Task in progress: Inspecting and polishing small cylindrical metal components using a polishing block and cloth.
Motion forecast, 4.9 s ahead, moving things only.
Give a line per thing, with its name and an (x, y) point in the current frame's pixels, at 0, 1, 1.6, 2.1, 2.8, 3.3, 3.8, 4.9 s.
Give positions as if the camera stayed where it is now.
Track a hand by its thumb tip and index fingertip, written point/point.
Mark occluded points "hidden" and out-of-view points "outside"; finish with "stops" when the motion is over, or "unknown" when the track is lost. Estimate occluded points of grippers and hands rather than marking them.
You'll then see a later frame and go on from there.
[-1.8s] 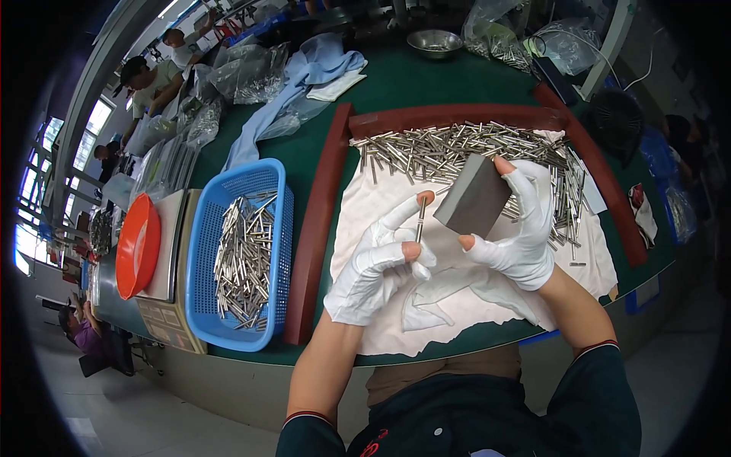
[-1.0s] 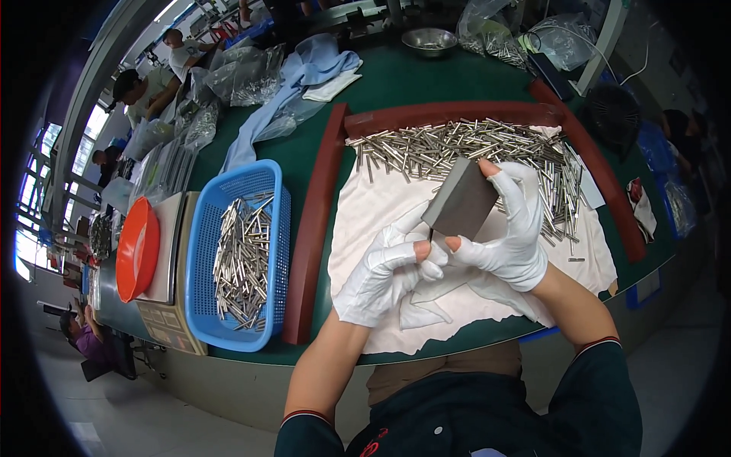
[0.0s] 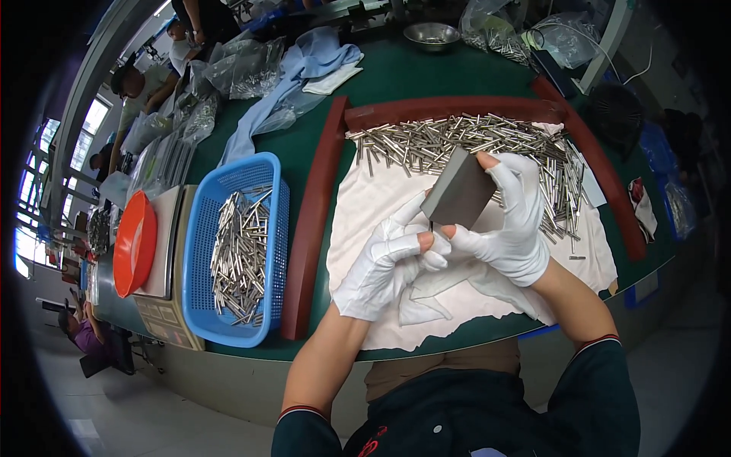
gray polishing block: (459, 190) (455, 196) (457, 195) (456, 194) (453, 193) (463, 187) (462, 187) (493, 156)
small metal pin: (431, 224) (430, 229) (429, 214) (428, 215) (429, 217) (420, 214) (420, 211) (377, 202)
left hand: (423, 238)/(429, 197) (427, 243)/(427, 202) (434, 241)/(415, 190) (435, 242)/(415, 187) (431, 240)/(419, 189) (418, 242)/(416, 190) (418, 240)/(416, 188) (364, 220)/(363, 197)
right hand: (447, 226)/(476, 156) (447, 234)/(468, 163) (445, 230)/(481, 162) (446, 231)/(480, 164) (446, 231)/(479, 159) (456, 219)/(474, 157) (455, 225)/(476, 150) (474, 184)/(513, 127)

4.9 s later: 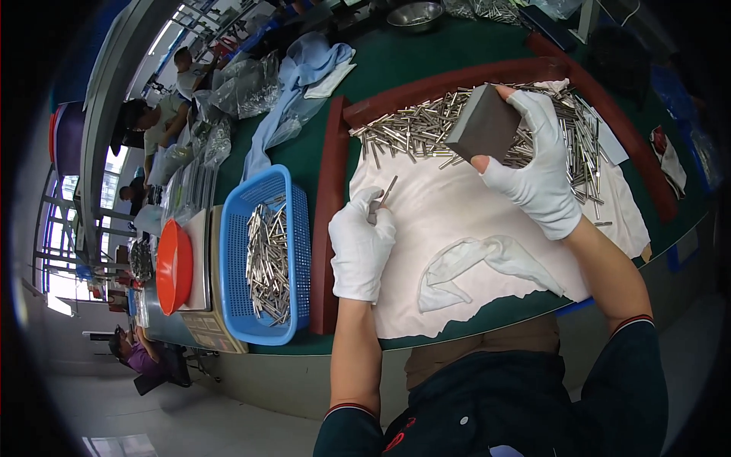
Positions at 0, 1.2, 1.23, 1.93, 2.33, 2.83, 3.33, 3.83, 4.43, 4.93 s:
gray polishing block: (484, 126) (498, 115) (496, 115) (544, 62) (540, 65) (531, 75) (533, 76) (511, 91) (507, 95) (502, 103)
small metal pin: (387, 192) (240, 260) (243, 262) hidden hidden hidden hidden hidden hidden hidden
small metal pin: hidden hidden hidden hidden hidden hidden hidden (474, 123) (458, 149) (411, 155)
left hand: (376, 212)/(372, 189) (242, 269)/(237, 266) (242, 274)/(235, 268) (402, 169)/(390, 149) (430, 156)/(423, 141) (454, 140)/(459, 128) (448, 132)/(451, 133) (468, 128)/(474, 129) (457, 174)/(453, 136) (404, 167)/(409, 134)
right hand: (470, 159)/(499, 91) (485, 141)/(512, 78) (484, 140)/(510, 78) (567, 62)/(526, 67) (570, 66)/(523, 66) (560, 75)/(527, 72) (562, 70)/(527, 73) (542, 79)/(510, 77) (539, 84)/(508, 83) (531, 87)/(500, 92)

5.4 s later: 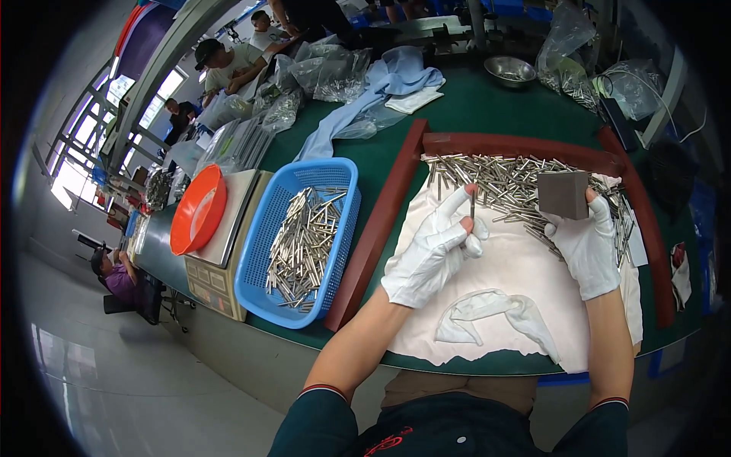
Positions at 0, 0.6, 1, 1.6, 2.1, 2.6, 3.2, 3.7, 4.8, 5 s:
gray polishing block: (563, 195) (539, 207) (523, 220) (524, 223) (523, 221) (522, 223) (522, 223) (521, 225) (539, 210) (532, 215)
small metal pin: (473, 206) (490, 227) (493, 231) (495, 245) (501, 253) (501, 257) (495, 253) (495, 256) (488, 224) (490, 227)
left hand: (467, 220)/(471, 189) (491, 248)/(482, 202) (493, 255)/(487, 209) (493, 254)/(495, 217) (498, 260)/(505, 223) (498, 266)/(507, 233) (492, 261)/(500, 227) (492, 263)/(502, 235) (486, 247)/(485, 202) (490, 252)/(489, 206)
right hand: (589, 190)/(565, 182) (528, 238)/(556, 179) (518, 255)/(537, 188) (515, 258)/(537, 191) (510, 260)/(539, 190) (507, 259)/(540, 191) (507, 260)/(540, 192) (505, 260)/(540, 190) (521, 244)/(567, 179) (517, 250)/(557, 184)

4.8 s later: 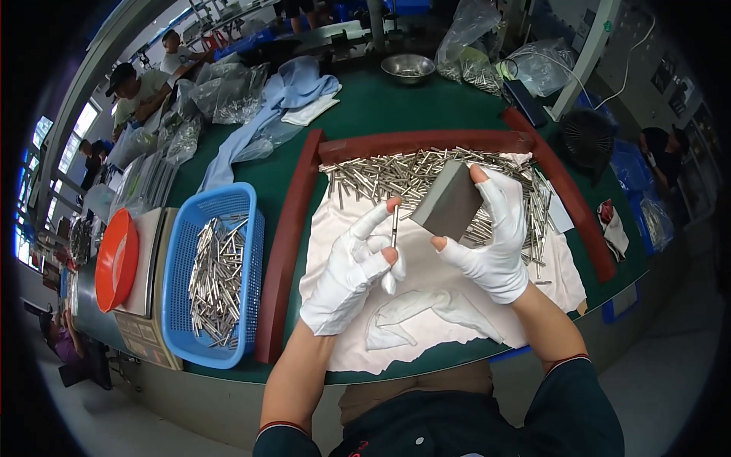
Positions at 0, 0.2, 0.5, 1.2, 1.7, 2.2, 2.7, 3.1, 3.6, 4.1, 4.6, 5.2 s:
gray polishing block: (447, 202) (439, 208) (430, 217) (434, 217) (437, 223) (435, 232) (424, 230) (427, 228) stops
small metal pin: (395, 226) (398, 229) (410, 250) (406, 244) (405, 247) hidden hidden hidden (391, 256) stops
left hand: (395, 250)/(390, 204) (400, 254)/(395, 207) (408, 257)/(406, 211) (404, 259)/(409, 215) (401, 260)/(414, 216) (393, 259)/(386, 211) (388, 261)/(381, 210) (393, 258)/(388, 213) (395, 266)/(387, 215) stops
right hand: (434, 239)/(472, 166) (431, 245)/(461, 173) (425, 251)/(451, 180) (422, 255)/(458, 183) (419, 260)/(469, 197) (411, 266)/(456, 201) (406, 266)/(447, 199) (405, 262)/(446, 196) stops

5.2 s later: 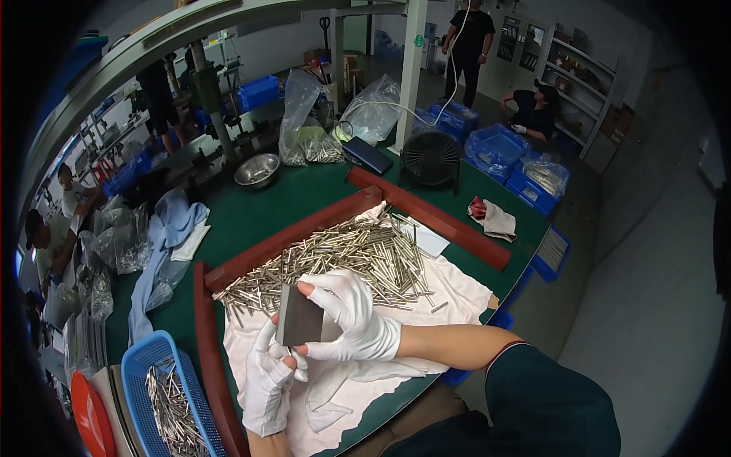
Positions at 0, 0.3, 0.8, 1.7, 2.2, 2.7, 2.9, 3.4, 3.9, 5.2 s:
small metal pin: (290, 351) (289, 352) (288, 354) (296, 353) (300, 353) (282, 333) (284, 333) (292, 342) (302, 348) (302, 348)
left hand: (292, 360)/(272, 317) (295, 360)/(283, 322) (287, 363)/(276, 321) (304, 363)/(292, 324) (297, 362)/(289, 318) (288, 359)/(277, 314) (294, 358)/(284, 313) (297, 359)/(288, 315) stops
right hand: (301, 348)/(299, 286) (301, 348)/(297, 284) (302, 349)/(299, 284) (307, 349)/(296, 284) (309, 347)/(295, 281) (312, 335)/(307, 271) (311, 341)/(300, 281) (309, 347)/(307, 291) stops

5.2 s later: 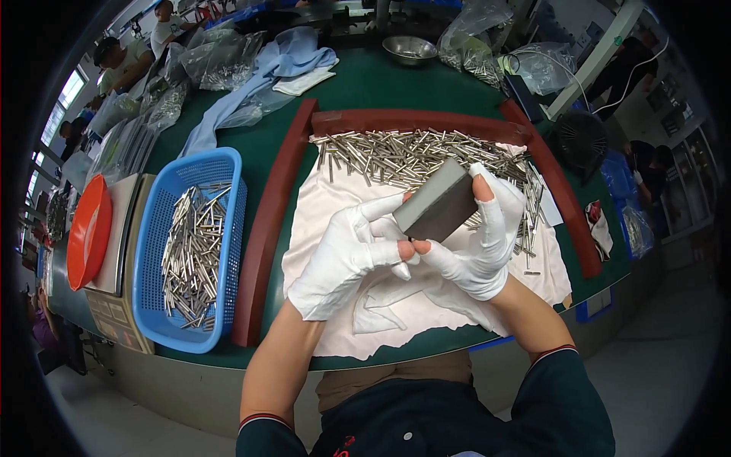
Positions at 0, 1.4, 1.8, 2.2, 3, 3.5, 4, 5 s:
gray polishing block: (436, 202) (435, 194) (432, 197) (434, 193) (428, 200) (425, 203) (426, 201) (469, 175)
small metal pin: (410, 238) (396, 207) (398, 212) (398, 212) (386, 233) (380, 234) (383, 233) (404, 212)
left hand: (407, 248)/(406, 198) (402, 233)/(398, 185) (395, 238)/(397, 192) (400, 237)/(398, 190) (391, 247)/(382, 199) (387, 244)/(376, 198) (392, 242)/(379, 195) (408, 239)/(395, 190)
right hand: (413, 242)/(472, 175) (420, 229)/(461, 160) (420, 232)/(456, 161) (420, 228)/(456, 160) (413, 232)/(443, 163) (407, 236)/(442, 165) (409, 240)/(440, 173) (440, 215)/(495, 157)

